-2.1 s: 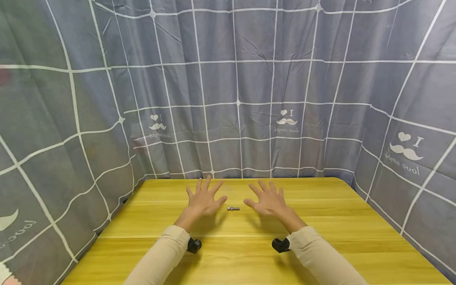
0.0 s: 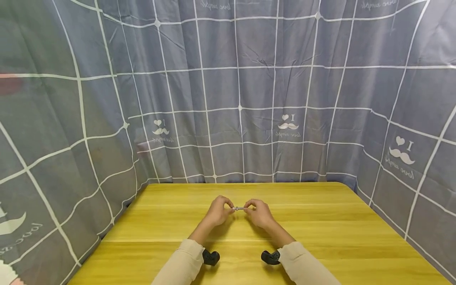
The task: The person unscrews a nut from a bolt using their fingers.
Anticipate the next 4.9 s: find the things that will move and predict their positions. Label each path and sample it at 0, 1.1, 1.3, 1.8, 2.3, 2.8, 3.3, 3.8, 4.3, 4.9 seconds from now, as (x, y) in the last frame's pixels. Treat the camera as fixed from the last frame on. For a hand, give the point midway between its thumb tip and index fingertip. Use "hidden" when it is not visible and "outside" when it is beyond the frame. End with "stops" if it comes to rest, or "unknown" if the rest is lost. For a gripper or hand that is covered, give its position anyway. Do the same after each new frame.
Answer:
silver metal bolt: (240, 209) (245, 200) (245, 199) (248, 199) (249, 200) (249, 201) (250, 203) (251, 204) stops
small silver hex nut: (237, 209) (242, 201) (243, 199) (248, 199) (246, 200) (246, 201) (247, 203) (249, 204) stops
left hand: (232, 211) (239, 202) (240, 200) (245, 200) (243, 202) (243, 203) (243, 205) (244, 207) stops
right hand: (241, 210) (249, 201) (249, 198) (247, 197) (245, 201) (244, 202) (246, 202) stops

